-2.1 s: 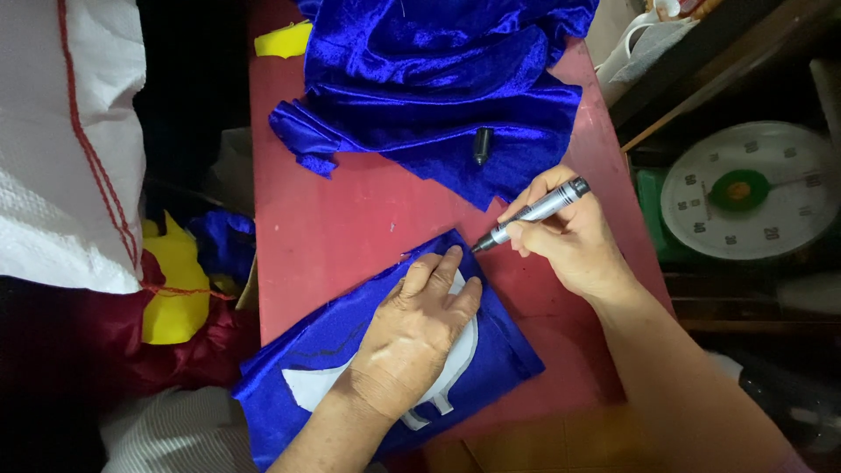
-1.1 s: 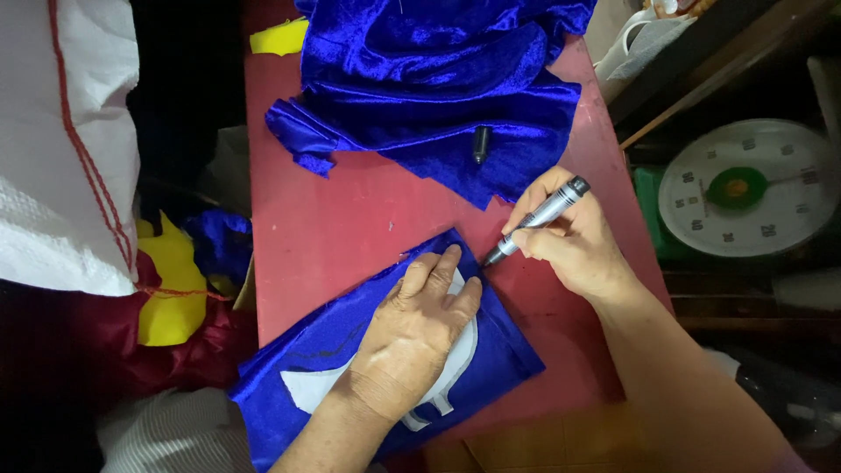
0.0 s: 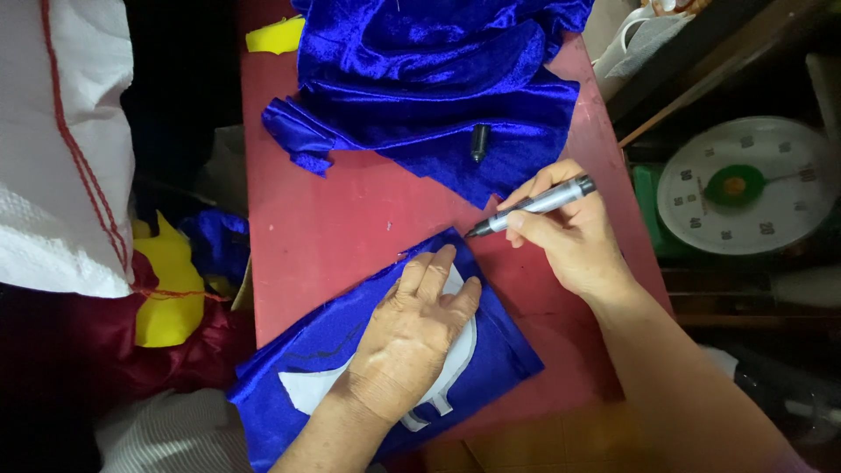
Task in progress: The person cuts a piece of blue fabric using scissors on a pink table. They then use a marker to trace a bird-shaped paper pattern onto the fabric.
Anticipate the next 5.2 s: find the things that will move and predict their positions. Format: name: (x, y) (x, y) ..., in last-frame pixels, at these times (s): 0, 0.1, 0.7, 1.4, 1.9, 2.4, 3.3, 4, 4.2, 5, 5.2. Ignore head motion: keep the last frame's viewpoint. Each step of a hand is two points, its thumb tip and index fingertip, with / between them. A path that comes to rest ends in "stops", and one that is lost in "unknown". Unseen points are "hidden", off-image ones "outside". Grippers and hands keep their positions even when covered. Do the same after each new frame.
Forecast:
silver and black marker: (531, 208) (542, 204) (548, 209) (535, 225) (553, 217) (557, 224) (547, 233) (560, 225) (555, 229) (578, 204) (573, 204)
left hand: (443, 314)/(476, 281) (444, 314)/(476, 280) (448, 310)/(472, 273) (451, 307)/(475, 264) (449, 303)/(473, 270) (457, 307)/(472, 284) (451, 311)/(480, 282) (451, 317)/(480, 283) (453, 315)/(480, 283) (458, 289)/(454, 269) (455, 291)/(437, 264)
right hand: (513, 218)/(539, 196) (523, 214)/(547, 193) (528, 215)/(555, 198) (509, 231)/(537, 218) (527, 220)/(556, 204) (535, 234)/(555, 213) (523, 243)/(545, 228) (532, 234)/(557, 217) (526, 234)/(553, 222) (560, 210)/(581, 196) (553, 206)/(576, 194)

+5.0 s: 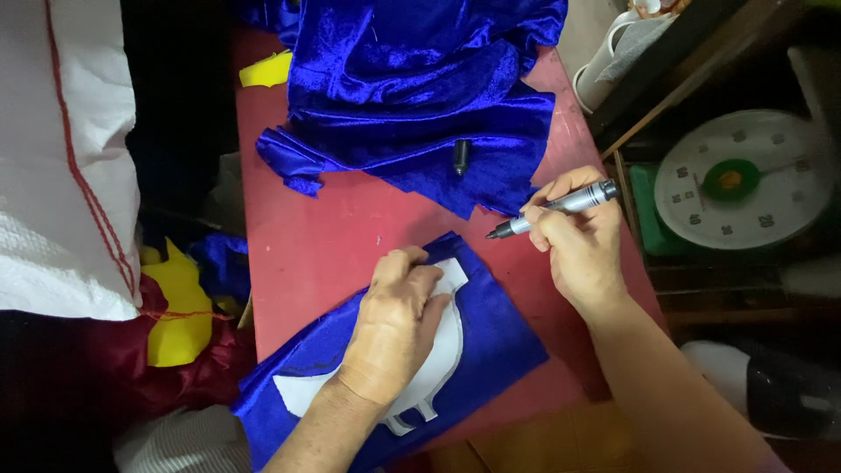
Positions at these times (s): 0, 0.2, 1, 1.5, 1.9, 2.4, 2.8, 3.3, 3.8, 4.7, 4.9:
silver and black marker: (553, 210) (549, 210) (544, 214) (543, 215) (548, 212) (564, 204) (521, 212) (493, 214) (493, 214) (506, 213) (508, 225)
white bird-shaped paper pattern: (414, 381) (412, 378) (412, 379) (413, 377) (416, 376) (419, 372) (421, 372) (420, 370) (418, 371) (395, 382) (393, 381)
left hand: (445, 297)/(440, 278) (444, 300)/(426, 274) (442, 296)/(431, 283) (443, 286)/(432, 275) (440, 286)/(431, 275) (440, 282)/(433, 279) (441, 284)/(436, 280) (439, 279)/(424, 257) (436, 279)/(437, 266) (461, 297)/(466, 282) (465, 299)/(469, 285)
right hand: (537, 216)/(555, 202) (531, 213)/(551, 201) (525, 214)/(545, 200) (524, 216)/(543, 201) (529, 214)/(549, 200) (546, 206)/(564, 196) (495, 229)/(489, 204) (461, 268)/(473, 223) (469, 264)/(471, 220) (485, 243)/(482, 217) (499, 228)/(480, 213)

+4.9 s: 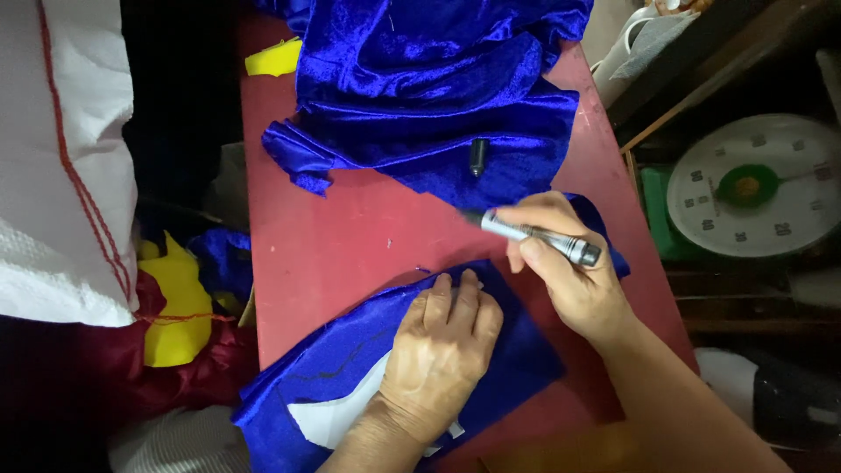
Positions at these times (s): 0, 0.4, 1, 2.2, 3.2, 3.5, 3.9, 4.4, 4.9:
silver and black marker: (530, 236) (530, 269) (528, 271) (566, 236) (569, 234) (570, 233) (584, 223) (561, 247) (548, 254)
white bird-shaped paper pattern: (401, 398) (400, 399) (400, 399) (405, 404) (423, 414) (350, 310) (317, 220) (333, 218) (333, 218)
left hand: (479, 312)/(483, 297) (480, 313)/(482, 309) (480, 315)/(481, 314) (481, 341)/(471, 328) (439, 374)/(424, 358) (372, 271)/(386, 271) (403, 215)/(411, 203) (439, 271)/(433, 240) (444, 269)/(442, 256)
right hand: (519, 239)/(499, 223) (493, 266)/(511, 263) (494, 265)/(511, 263) (538, 226)/(554, 224) (540, 228)/(553, 224) (541, 224)/(556, 222) (555, 213)/(577, 212) (531, 245)/(549, 236) (521, 257)/(536, 248)

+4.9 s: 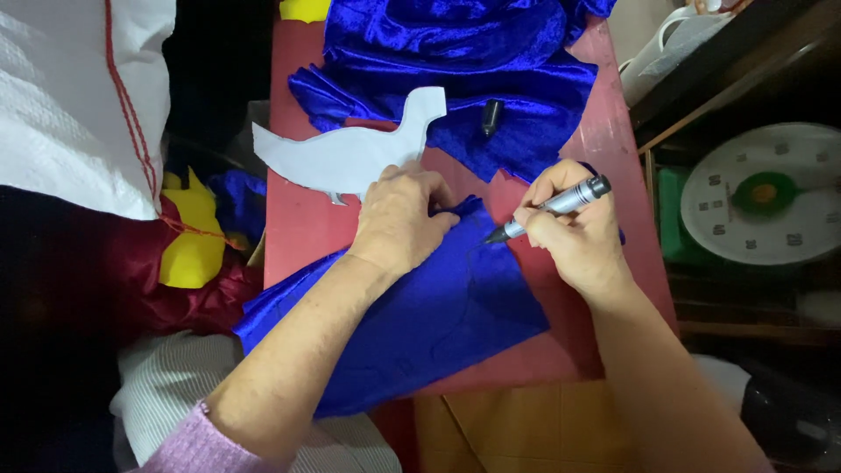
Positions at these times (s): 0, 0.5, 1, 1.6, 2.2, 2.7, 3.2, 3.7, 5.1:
silver and black marker: (549, 210) (546, 210) (554, 208) (571, 200) (547, 212) (549, 211) (548, 210) (550, 214) (555, 215)
small folded blue fabric piece: (401, 310) (399, 310) (402, 312) (400, 311) (401, 315) (394, 321) stops
left hand: (449, 219)/(447, 207) (454, 229)/(455, 216) (465, 240)/(464, 220) (453, 229)/(464, 199) (461, 249)/(465, 220) (466, 263)/(474, 252) (479, 268)/(476, 265) (475, 264)/(477, 260) (475, 265)/(482, 250)
right hand: (523, 212)/(538, 203) (522, 215)/(537, 207) (530, 206)/(550, 198) (543, 193)/(566, 189) (522, 214)/(538, 206) (522, 215)/(538, 205) (520, 212)/(538, 205) (520, 214)/(538, 211) (521, 215)/(543, 212)

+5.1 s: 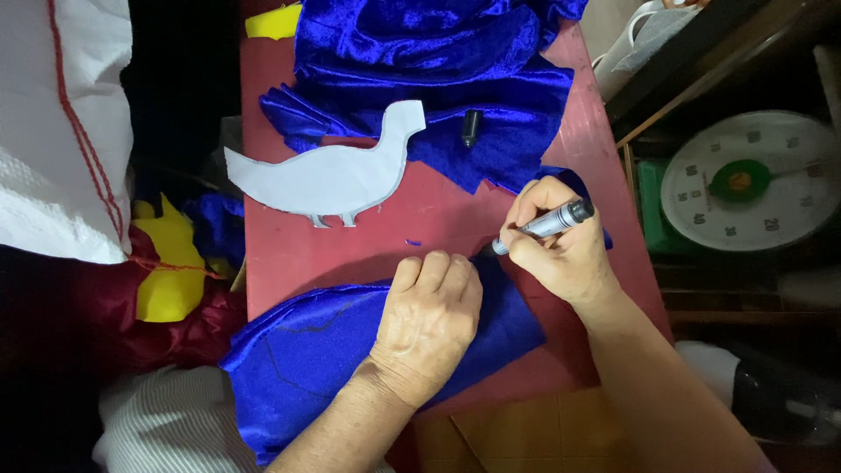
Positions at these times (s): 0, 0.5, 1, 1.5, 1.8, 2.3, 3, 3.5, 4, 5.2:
silver and black marker: (537, 229) (534, 231) (541, 223) (541, 227) (539, 230) (581, 196) (584, 181) (571, 178) (565, 180) (564, 180)
small folded blue fabric piece: (378, 347) (378, 346) (378, 348) (378, 349) (378, 350) (377, 349) (369, 361) (365, 353) (367, 352) (372, 362)
left hand: (460, 284)/(466, 267) (461, 286)/(466, 274) (459, 291)/(465, 271) (458, 295)/(467, 270) (459, 295)/(467, 271) (452, 311)/(462, 283) (440, 329)/(445, 309) (437, 324)/(443, 319) (443, 336)/(448, 341) (414, 338)/(423, 334)
right hand: (504, 230)/(525, 227) (502, 233)/(521, 226) (511, 224)/(529, 219) (511, 232)/(528, 226) (508, 236)/(525, 228) (557, 192)/(576, 186) (561, 173)/(585, 163) (548, 174)/(569, 165) (542, 174)/(560, 167) (543, 174)/(560, 170)

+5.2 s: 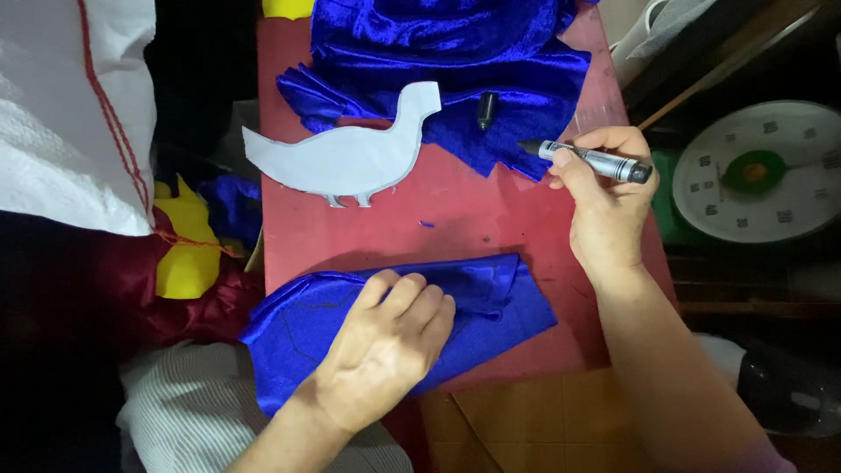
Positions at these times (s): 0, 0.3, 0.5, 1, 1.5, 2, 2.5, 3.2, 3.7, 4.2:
silver and black marker: (585, 159) (584, 160) (586, 160) (583, 160) (563, 171) (555, 159) (506, 174) (559, 191) (571, 203) (382, 211)
small folded blue fabric piece: (394, 331) (397, 333) (398, 336) (408, 315) (405, 314) (390, 323) (392, 317) (426, 307) (434, 307) (419, 316)
left hand: (435, 310)/(444, 306) (439, 300)/(440, 316) (446, 279)/(436, 285) (440, 209)/(438, 199) (436, 232)/(437, 215) (260, 349)/(235, 299) (265, 292)/(263, 299) (311, 254)/(309, 251) (290, 327)/(292, 307) (436, 358)/(372, 292)
right hand: (563, 153)/(581, 149) (563, 154)/(582, 149) (555, 153)/(578, 147) (554, 152)/(576, 144) (533, 162)/(555, 154) (536, 158)/(543, 129) (482, 217)/(484, 175) (543, 232)/(542, 195) (547, 219)/(548, 188) (360, 231)/(368, 214)

